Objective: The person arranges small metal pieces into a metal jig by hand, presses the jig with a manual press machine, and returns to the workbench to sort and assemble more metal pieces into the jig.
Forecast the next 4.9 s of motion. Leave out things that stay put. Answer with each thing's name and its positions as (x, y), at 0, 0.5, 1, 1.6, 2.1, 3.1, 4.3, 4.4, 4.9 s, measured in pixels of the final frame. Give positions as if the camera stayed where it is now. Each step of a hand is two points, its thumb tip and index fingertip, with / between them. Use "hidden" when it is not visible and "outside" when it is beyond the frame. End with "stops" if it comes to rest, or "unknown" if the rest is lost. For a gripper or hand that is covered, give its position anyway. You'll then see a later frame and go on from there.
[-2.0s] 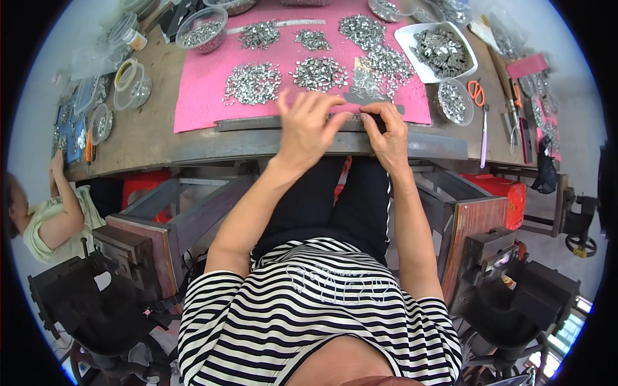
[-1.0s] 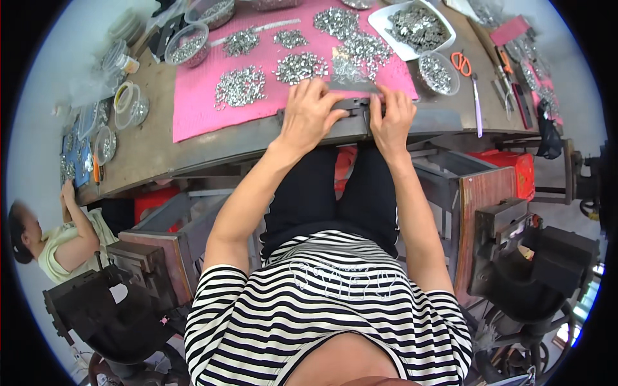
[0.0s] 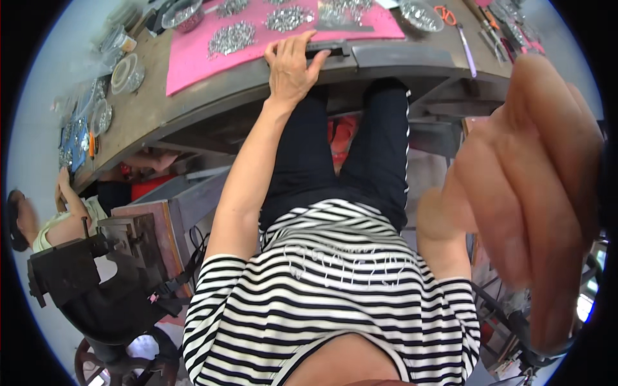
left hand: (329, 55)/(315, 34) (323, 52)/(312, 35) (321, 54)/(312, 38) (314, 56)/(307, 40) (313, 55)/(307, 40) (298, 58)/(295, 45) (308, 56)/(303, 42) stops

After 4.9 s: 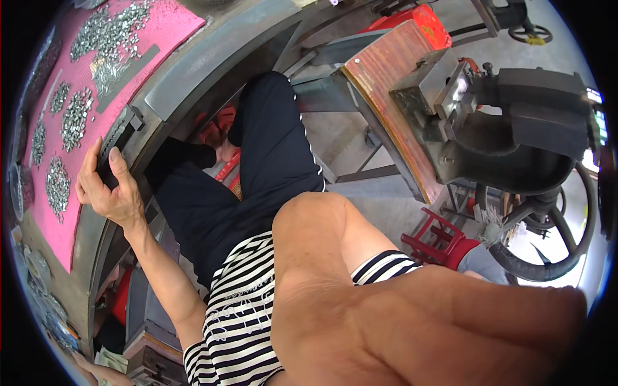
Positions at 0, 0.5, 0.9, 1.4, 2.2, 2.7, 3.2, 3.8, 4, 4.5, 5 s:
dark metal jig: (118, 137) (115, 134) (118, 146) (98, 166) stops
left hand: (114, 146)/(98, 138) (126, 144)/(107, 136) (139, 140)/(120, 128) (87, 136)/(77, 126) (69, 107)/(67, 108) (99, 133)/(97, 130) (102, 133)/(100, 131) (123, 127)/(118, 124) (125, 128)/(119, 125) (126, 126)/(119, 125) (78, 122)/(74, 118)

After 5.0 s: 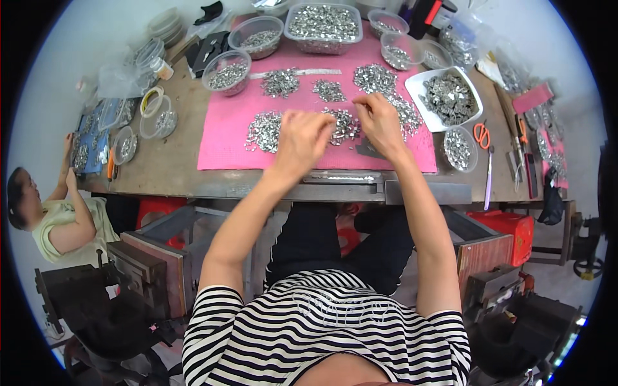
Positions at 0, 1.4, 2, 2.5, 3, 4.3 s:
left hand: (335, 130)/(334, 123) (338, 152)/(335, 149) (331, 153)/(331, 149) (334, 153)/(331, 151) (339, 159)/(337, 157) (354, 179)/(353, 176)
right hand: (358, 106)/(358, 102) (370, 175)/(372, 172) (365, 179)/(365, 175) (389, 150)/(384, 146) (383, 149)/(382, 146) (371, 173)/(373, 172)

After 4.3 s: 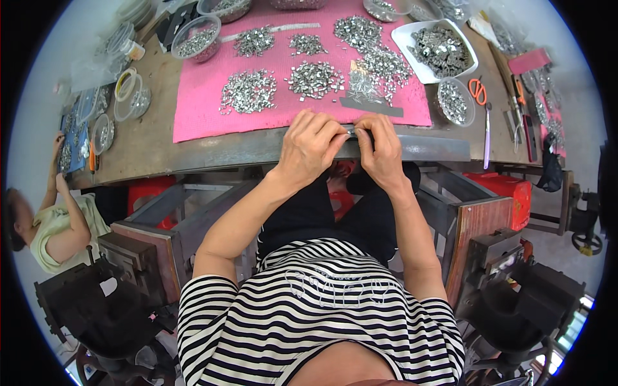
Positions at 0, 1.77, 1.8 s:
left hand: (340, 136)/(339, 132) (316, 103)/(318, 97) (316, 105)/(318, 100)
right hand: (359, 129)/(362, 127) (358, 102)/(357, 97) (358, 101)/(356, 97)

